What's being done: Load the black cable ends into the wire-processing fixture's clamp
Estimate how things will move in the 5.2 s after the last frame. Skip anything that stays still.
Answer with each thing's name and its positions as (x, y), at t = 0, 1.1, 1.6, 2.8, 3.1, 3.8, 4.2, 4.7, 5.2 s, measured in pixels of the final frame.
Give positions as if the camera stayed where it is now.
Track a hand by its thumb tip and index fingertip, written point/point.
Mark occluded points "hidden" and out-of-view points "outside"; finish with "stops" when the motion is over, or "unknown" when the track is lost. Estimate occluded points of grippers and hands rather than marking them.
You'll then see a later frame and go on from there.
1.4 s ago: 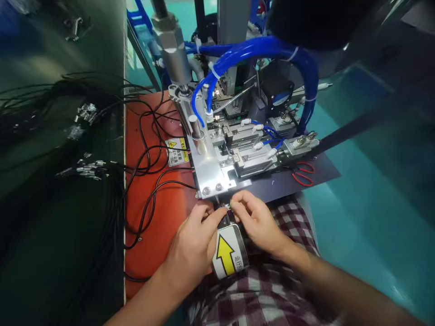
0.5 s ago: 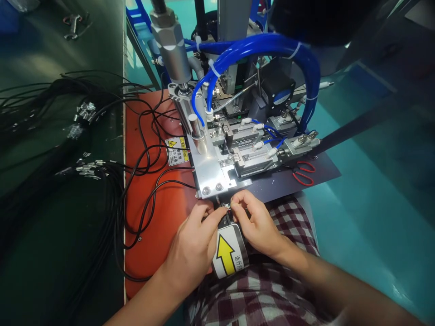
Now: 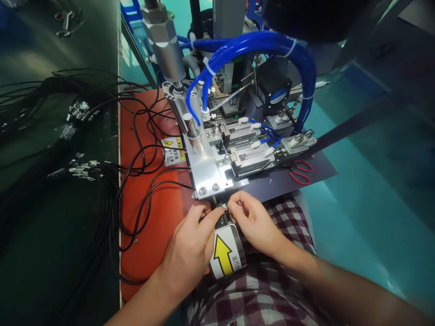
left hand: (210, 221)/(223, 210) (210, 222)/(224, 210) (208, 224)/(223, 212) (206, 217)/(218, 212) (204, 218)/(217, 210) (206, 219)/(217, 210) (195, 225)/(214, 209) (198, 231)/(216, 210) (197, 230)/(217, 209)
right hand: (229, 202)/(232, 211) (230, 203)/(228, 206) (228, 205)/(229, 212) (219, 200)/(226, 209) (222, 201)/(230, 212) (231, 206)/(229, 216) (226, 202)/(230, 211) (221, 196)/(227, 209) (225, 197)/(230, 212)

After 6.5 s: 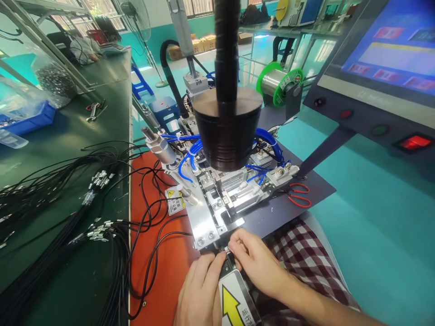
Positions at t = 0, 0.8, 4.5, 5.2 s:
black cable with stripped end: hidden hidden (241, 304) (239, 281)
left hand: (211, 279)/(224, 255) (200, 304)/(200, 272) (239, 318)/(250, 321) (243, 285)/(243, 270)
right hand: (228, 240)/(234, 253) (226, 247)/(234, 256) (258, 286)/(254, 294) (243, 279)/(251, 286)

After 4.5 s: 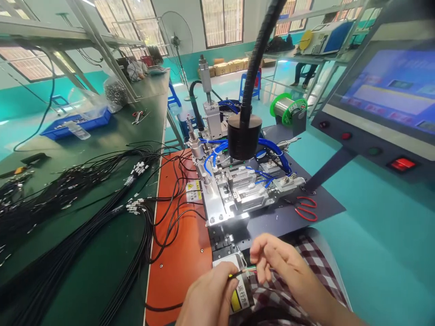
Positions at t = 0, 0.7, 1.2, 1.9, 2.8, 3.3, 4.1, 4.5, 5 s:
black cable with stripped end: (238, 273) (239, 251) (235, 250) (238, 252) (238, 253) (239, 255) (236, 253) stops
left hand: (235, 280)/(244, 288) (242, 253)/(243, 248) (238, 249)/(238, 250) (241, 250)/(239, 259) (240, 250)/(238, 259) (240, 252)/(238, 261) (238, 250)/(235, 260) (236, 249)/(233, 259) (235, 249)/(232, 256)
right hand: (253, 252)/(249, 263) (242, 245)/(248, 258) (243, 251)/(240, 262) (241, 250)/(244, 257) (241, 249)/(244, 258) (242, 250)/(243, 259) (237, 253)/(243, 262) (236, 248)/(240, 254) (235, 251)/(240, 261)

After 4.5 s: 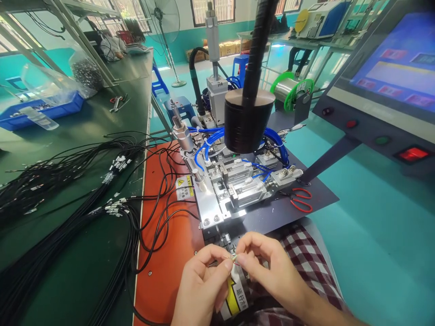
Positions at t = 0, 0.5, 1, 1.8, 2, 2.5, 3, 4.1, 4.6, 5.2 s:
black cable with stripped end: (232, 258) (231, 257) (232, 258) (232, 257) (231, 251) (228, 238) stops
left hand: (234, 254)/(230, 265) (233, 255)/(229, 262) (233, 256)/(231, 266) (237, 257)/(231, 267) (227, 253)/(232, 255) (213, 253)/(227, 241) (213, 254)/(226, 240) (213, 259)/(226, 238) stops
right hand: (234, 255)/(239, 259) (233, 257)/(239, 267) (231, 255)/(239, 264) (235, 252)/(239, 264) (236, 238)/(241, 250) (230, 231)/(237, 242) (230, 231)/(236, 241) stops

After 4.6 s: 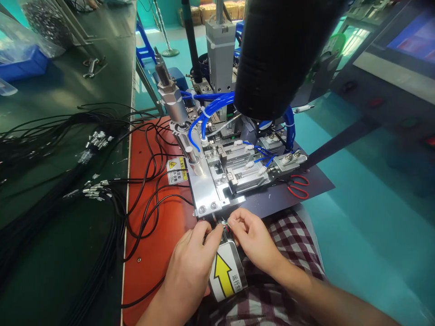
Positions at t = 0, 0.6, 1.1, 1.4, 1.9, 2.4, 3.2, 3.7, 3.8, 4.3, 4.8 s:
left hand: (205, 244)/(224, 225) (205, 247)/(223, 227) (206, 248)/(224, 227) (205, 246)/(223, 226) (205, 246)/(221, 227) (204, 246)/(221, 226) (201, 248)/(218, 227) (207, 242)/(221, 228) (207, 242)/(221, 227) (193, 265)/(200, 234) (176, 269)/(185, 239)

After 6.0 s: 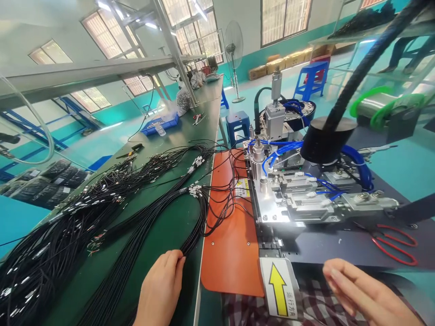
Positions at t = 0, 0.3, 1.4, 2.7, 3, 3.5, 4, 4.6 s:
black cable with stripped end: (184, 253) (218, 251) (283, 278) (295, 261) (297, 265) (297, 262) (290, 262) (290, 266)
left hand: (183, 255)/(188, 256) (215, 245)/(224, 238) (282, 289)/(287, 277) (302, 268)/(302, 267) (302, 271)/(304, 281) (298, 260)/(297, 265) (301, 255)/(306, 270) (300, 258)/(306, 275)
right hand: (319, 275)/(321, 280) (259, 295)/(247, 277) (293, 283)/(291, 275) (304, 251)/(308, 270) (302, 255)/(311, 272) (310, 267)/(306, 275) (306, 272)/(303, 276) (309, 269)/(306, 275)

